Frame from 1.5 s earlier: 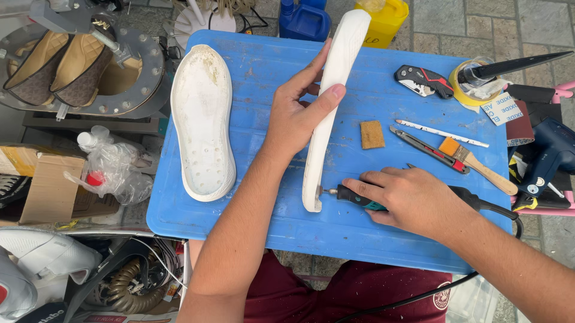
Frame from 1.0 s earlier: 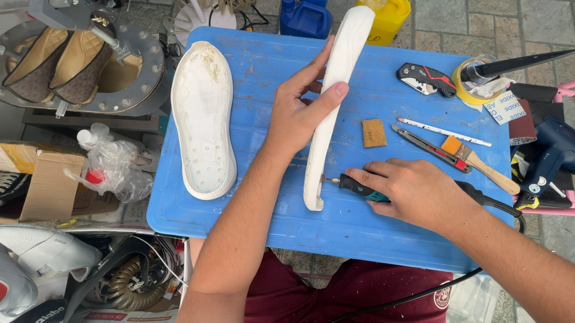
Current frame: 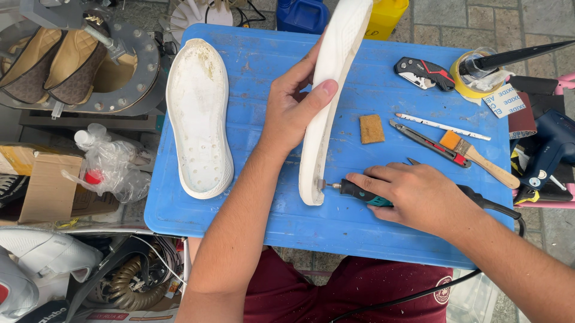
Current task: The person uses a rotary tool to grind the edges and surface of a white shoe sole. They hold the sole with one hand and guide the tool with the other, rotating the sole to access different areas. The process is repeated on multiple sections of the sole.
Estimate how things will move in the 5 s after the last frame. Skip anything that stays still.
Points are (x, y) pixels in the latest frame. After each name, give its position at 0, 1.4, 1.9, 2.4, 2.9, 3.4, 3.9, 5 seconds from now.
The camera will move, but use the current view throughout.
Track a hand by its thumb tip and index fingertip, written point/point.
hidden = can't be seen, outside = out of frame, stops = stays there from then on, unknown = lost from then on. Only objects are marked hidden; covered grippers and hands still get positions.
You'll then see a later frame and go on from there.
white shoe sole: (328, 94) (289, 100) (299, 130) (301, 124) (303, 124) (271, 133) (286, 135) (352, 134)
teal and black rotary tool: (394, 196) (436, 175) (426, 161) (424, 162) (405, 180) (393, 182) (388, 191) (413, 204)
left hand: (333, 87)/(325, 40) (281, 88)/(289, 75) (292, 116)/(267, 78) (400, 234)/(380, 189) (292, 153)/(271, 123) (250, 166)/(241, 144) (271, 172)/(256, 149) (374, 207)/(334, 137)
right hand: (374, 212)/(346, 175) (425, 173)/(380, 141) (413, 158)/(383, 123) (411, 139)/(388, 117) (371, 168)/(379, 130) (362, 172)/(361, 134) (358, 182)/(357, 139) (363, 178)/(359, 161)

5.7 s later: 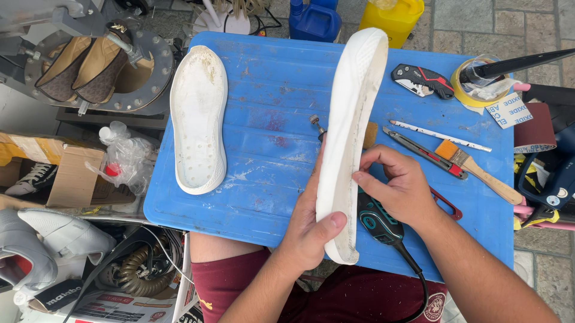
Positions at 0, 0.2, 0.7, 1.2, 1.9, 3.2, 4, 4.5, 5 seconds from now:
white shoe sole: (349, 145) (363, 143) (347, 158) (422, 107) (435, 171) (445, 177) (437, 180) (438, 182) (424, 199)
left hand: (344, 215)/(330, 142) (360, 228)/(334, 148) (320, 205)/(328, 170) (319, 183)/(301, 155) (299, 148)/(306, 155) (316, 147)/(316, 151) (304, 149)/(299, 173) (312, 165)/(305, 146) (307, 159)/(301, 135)
right hand: (357, 177)/(356, 170) (360, 172)/(360, 169) (376, 161)/(360, 151) (416, 139)/(417, 125) (375, 185)/(372, 164) (364, 195)/(395, 120) (358, 202)/(388, 129) (367, 193)/(407, 117) (358, 194)/(373, 147)

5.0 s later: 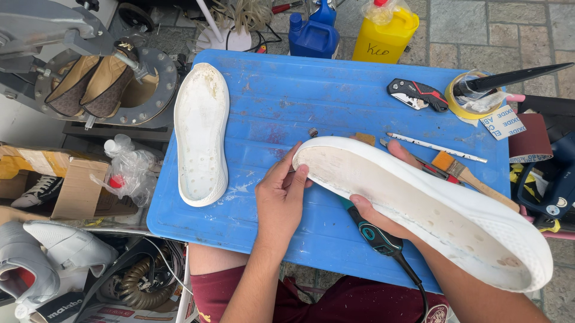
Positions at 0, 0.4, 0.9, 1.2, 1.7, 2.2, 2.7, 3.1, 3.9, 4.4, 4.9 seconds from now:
white shoe sole: (422, 206) (412, 223) (432, 210) (315, 138) (266, 163) (265, 160) (273, 155) (285, 151) (287, 101) (315, 108) (323, 108)
teal and black rotary tool: (361, 215) (361, 215) (361, 215) (361, 215) (378, 187) (377, 177) (355, 197) (359, 192) (385, 191) (372, 192) (366, 193)
left hand: (306, 168)/(300, 144) (309, 173)/(303, 150) (313, 203)/(314, 165) (292, 181)/(284, 156) (276, 197)/(240, 164) (378, 244)/(360, 191) (273, 165)/(232, 139) (269, 170)/(284, 132) (288, 162)/(309, 100) (301, 173)/(325, 114) (303, 178)/(327, 112)
right hand: (357, 202)/(371, 156) (360, 195)/(366, 164) (369, 193)/(382, 178) (334, 181)/(350, 144) (370, 173)/(357, 156) (372, 165)/(364, 145) (346, 194)/(329, 160) (350, 185)/(330, 157) (371, 213)/(361, 165) (373, 207)/(356, 159) (368, 206)/(350, 160)

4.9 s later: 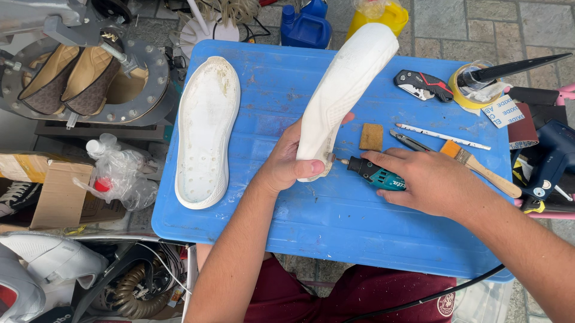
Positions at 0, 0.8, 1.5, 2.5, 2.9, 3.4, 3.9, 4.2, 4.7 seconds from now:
white shoe sole: (340, 99) (345, 100) (343, 99) (355, 100) (352, 99) (353, 103) (354, 103) (352, 102) (344, 97)

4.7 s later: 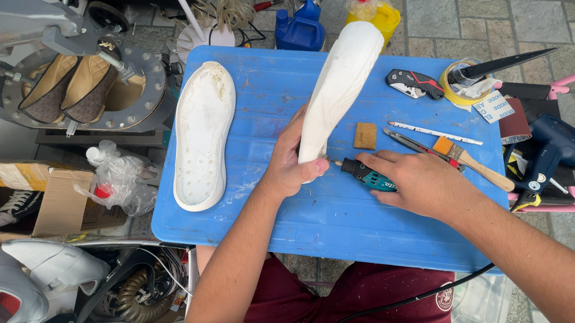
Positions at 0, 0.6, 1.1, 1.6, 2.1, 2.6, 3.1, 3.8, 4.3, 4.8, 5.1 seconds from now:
white shoe sole: (337, 94) (335, 95) (332, 95) (312, 99) (337, 115) (335, 111) (339, 115) (339, 114) (335, 115) (348, 133) (343, 130)
left hand: (325, 166)/(329, 107) (325, 163)/(325, 104) (324, 164)/(324, 103) (320, 166)/(320, 103) (328, 176)/(329, 106) (327, 174)/(327, 105) (330, 173)/(327, 105) (330, 173)/(325, 104) (329, 172)/(324, 106) (334, 178)/(325, 104) (333, 176)/(324, 101)
right hand: (379, 198)/(356, 154) (378, 200)/(356, 161) (377, 200)/(354, 161) (379, 198)/(359, 156) (382, 197)/(360, 154) (378, 199)/(358, 158) (379, 199)/(359, 157) (379, 198)/(358, 158) (376, 200)/(356, 159) (380, 195)/(368, 152) (381, 194)/(364, 150)

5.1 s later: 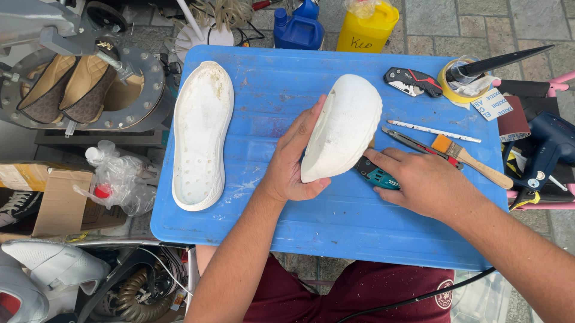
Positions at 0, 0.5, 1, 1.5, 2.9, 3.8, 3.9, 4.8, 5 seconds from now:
white shoe sole: (341, 130) (340, 128) (341, 127) (340, 125) (341, 124) (337, 118) (338, 117) (336, 114) (332, 112)

